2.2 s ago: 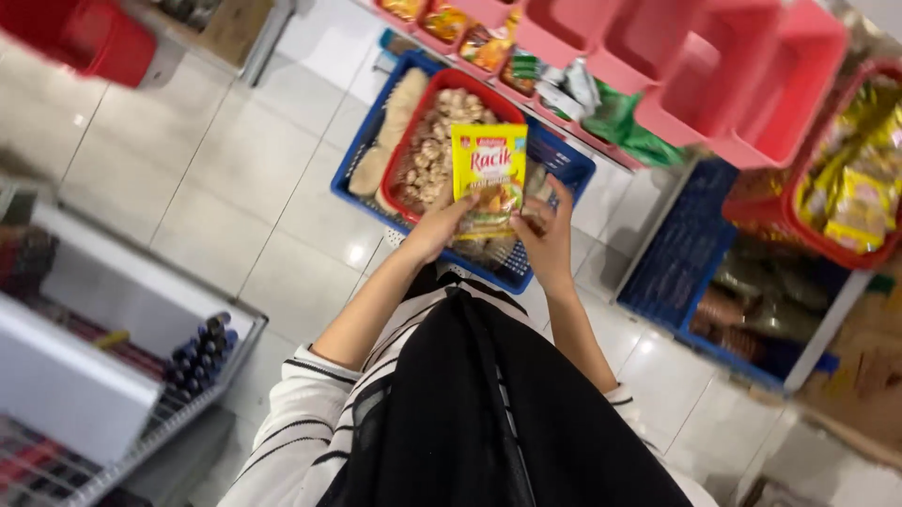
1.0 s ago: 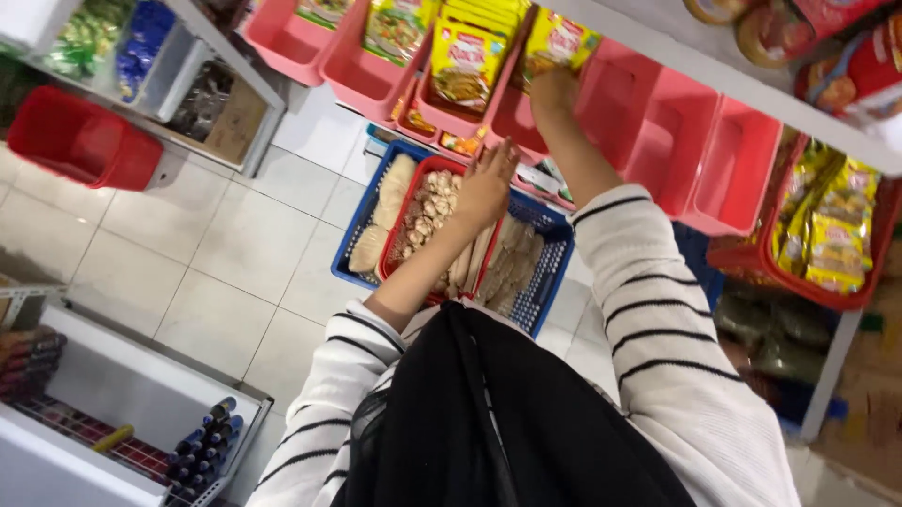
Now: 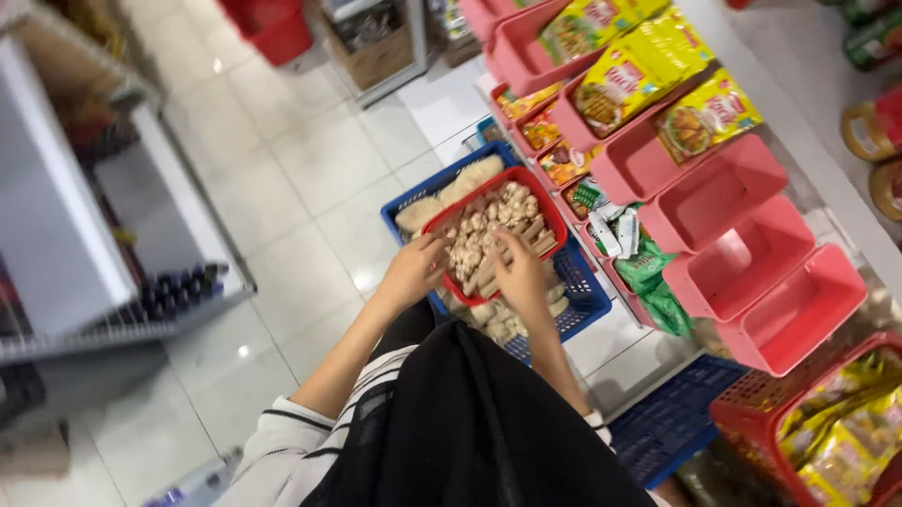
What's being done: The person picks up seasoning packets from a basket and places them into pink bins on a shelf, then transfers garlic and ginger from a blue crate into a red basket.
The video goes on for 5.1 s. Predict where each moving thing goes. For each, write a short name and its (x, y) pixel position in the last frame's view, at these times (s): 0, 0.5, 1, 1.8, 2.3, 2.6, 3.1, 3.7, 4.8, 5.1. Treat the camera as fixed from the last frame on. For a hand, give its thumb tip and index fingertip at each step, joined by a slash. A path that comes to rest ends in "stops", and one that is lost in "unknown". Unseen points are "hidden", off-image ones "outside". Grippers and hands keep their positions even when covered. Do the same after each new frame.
yellow and red Racik fried rice seasoning packet: hidden hidden outside outside outside outside outside outside (559, 242) (635, 190)
left hand: (445, 265)/(451, 242) (393, 397)/(386, 375) outside outside outside outside outside outside (494, 252)/(496, 239) (532, 181)/(540, 174)
right hand: (494, 251)/(496, 231) (402, 388)/(393, 370) outside outside outside outside outside outside (531, 276)/(532, 267) (599, 237)/(595, 236)

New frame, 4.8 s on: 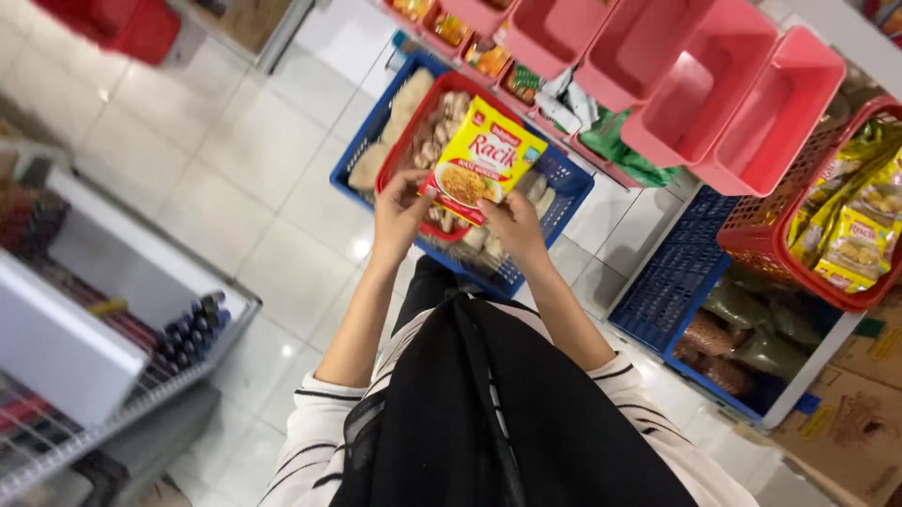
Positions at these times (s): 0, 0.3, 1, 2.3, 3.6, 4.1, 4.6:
yellow and red Racik fried rice seasoning packet: (483, 159) (543, 68) outside (633, 224) hidden hidden hidden
left hand: (434, 190)/(431, 175) (443, 98)/(448, 86) (586, 102)/(613, 67) outside outside outside outside
right hand: (481, 199)/(480, 189) (535, 130)/(531, 129) (682, 5)/(682, 12) (370, 426)/(362, 430) outside outside outside

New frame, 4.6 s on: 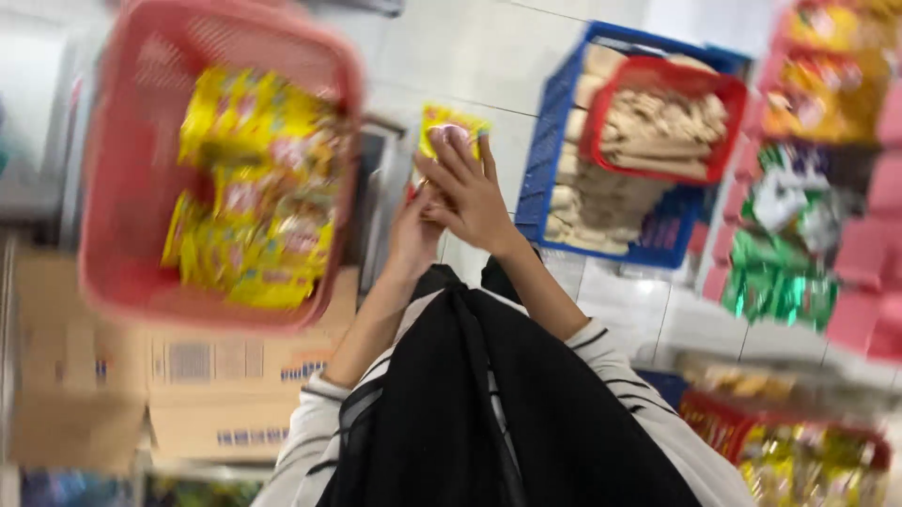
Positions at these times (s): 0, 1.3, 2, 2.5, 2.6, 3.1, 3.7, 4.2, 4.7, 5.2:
yellow and red Racik fried rice seasoning packet: (448, 145) outside outside outside outside hidden hidden hidden hidden hidden
yellow Racik fried chicken seasoning packet: hidden hidden hidden hidden hidden (252, 232) (300, 218) (228, 195) (206, 258) (176, 357)
left hand: (425, 186)/(436, 178) outside (795, 177)/(810, 159) (524, 143)/(528, 123) (426, 153)/(429, 133) (232, 255)/(223, 246) (245, 251)/(241, 251) (208, 253)/(134, 249) (219, 286)/(243, 250) (220, 382)/(218, 343)
right hand: (422, 213)/(423, 155) outside outside (611, 136)/(615, 112) (524, 147)/(517, 128) (297, 216)/(262, 202) (284, 198)/(278, 204) (238, 171)/(238, 160) (214, 228)/(186, 198) (230, 426)/(164, 431)

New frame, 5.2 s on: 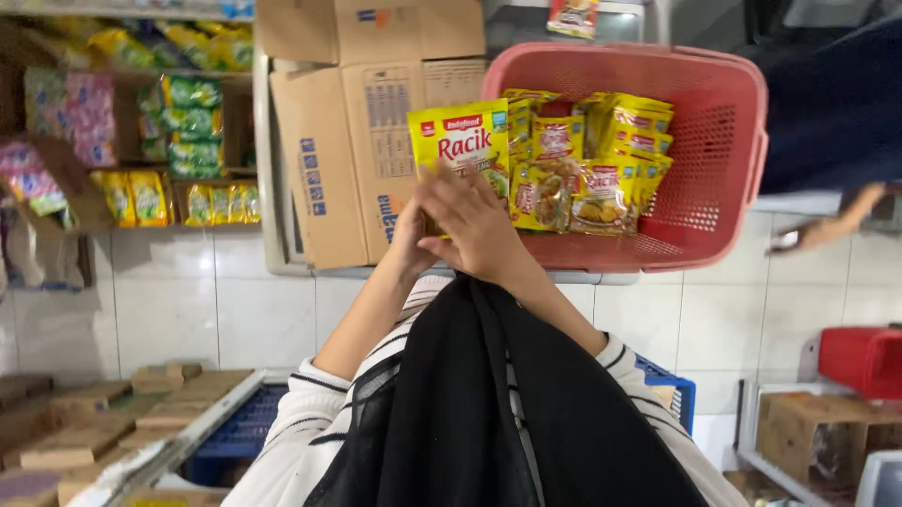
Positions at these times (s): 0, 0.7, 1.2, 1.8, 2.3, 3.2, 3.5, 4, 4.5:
yellow Racik fried chicken seasoning packet: (462, 158) (456, 184) (483, 152) (592, 115) (647, 240) (701, 266) (702, 311) (646, 411) outside
left hand: (424, 186)/(452, 172) (436, 201)/(447, 184) (448, 205)/(456, 190) (478, 204)/(488, 184) (612, 250)/(627, 236) (659, 292)/(675, 277) (663, 317)/(683, 305) (625, 384)/(632, 382) (633, 485)/(634, 487)
right hand: (425, 234)/(423, 182) (490, 142)/(491, 115) (538, 119)/(533, 105) (589, 173)/(595, 150) (639, 280)/(646, 255) (688, 304)/(695, 291) (676, 353)/(691, 334) (646, 452)/(631, 450) outside

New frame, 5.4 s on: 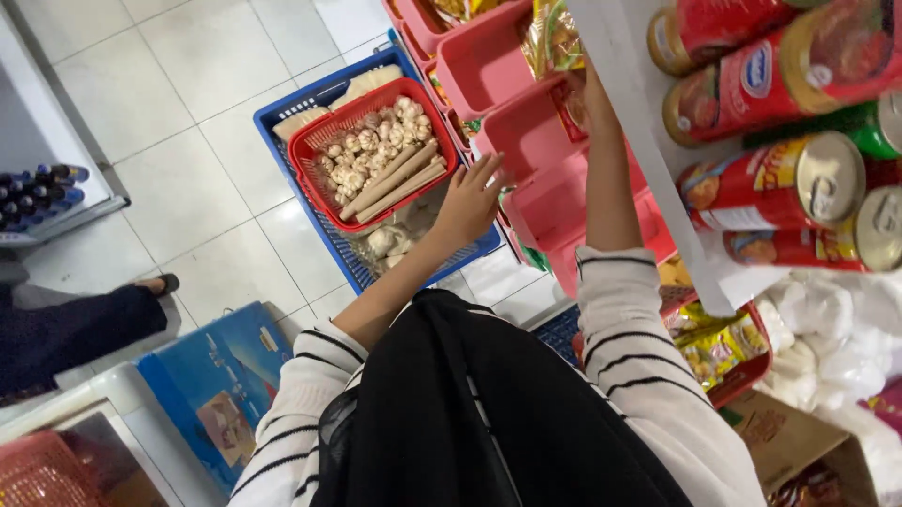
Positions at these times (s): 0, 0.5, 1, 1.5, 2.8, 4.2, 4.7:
yellow Racik tempeh seasoning packet: hidden hidden hidden outside outside (306, 355) (384, 302)
left hand: (494, 199)/(508, 173) (388, 240)/(384, 215) outside outside outside (290, 376)/(314, 355) (357, 309)/(382, 297)
right hand: (592, 43)/(594, 32) (568, 43)/(586, 18) (184, 385)/(164, 382) outside outside (416, 331)/(408, 329) (343, 379)/(332, 340)

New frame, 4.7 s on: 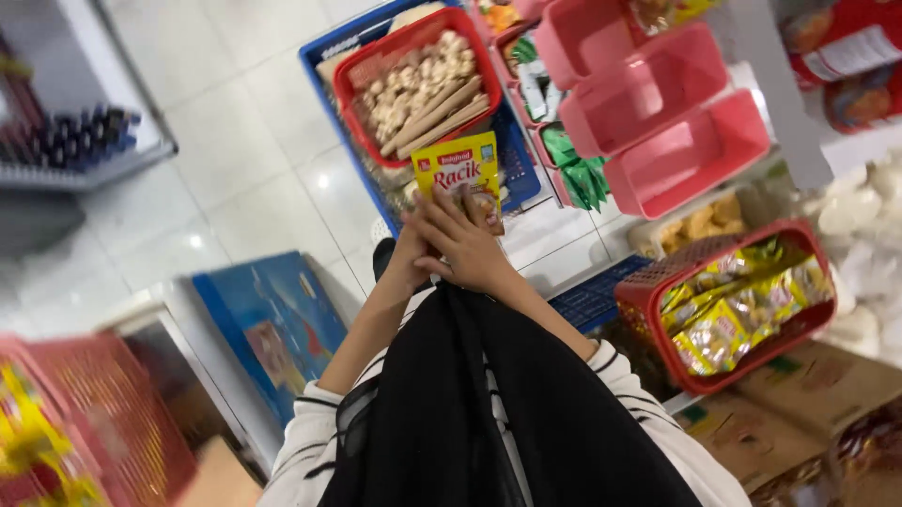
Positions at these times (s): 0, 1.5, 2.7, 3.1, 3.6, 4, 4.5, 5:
yellow Racik tempeh seasoning packet: (459, 183) (538, 153) (702, 60) (702, 60) hidden hidden hidden hidden
yellow Racik seasoning packet: outside outside outside outside outside (22, 435) (54, 410) outside
left hand: (425, 206)/(448, 198) (488, 162)/(495, 140) (548, 195)/(573, 159) (363, 270)/(357, 247) outside (104, 462)/(90, 462) (143, 448)/(135, 442) outside
right hand: (416, 260)/(410, 215) (543, 181)/(537, 182) (733, 90)/(745, 83) (421, 157)/(419, 131) (139, 471)/(120, 483) (32, 416)/(4, 419) (21, 388)/(30, 385) outside

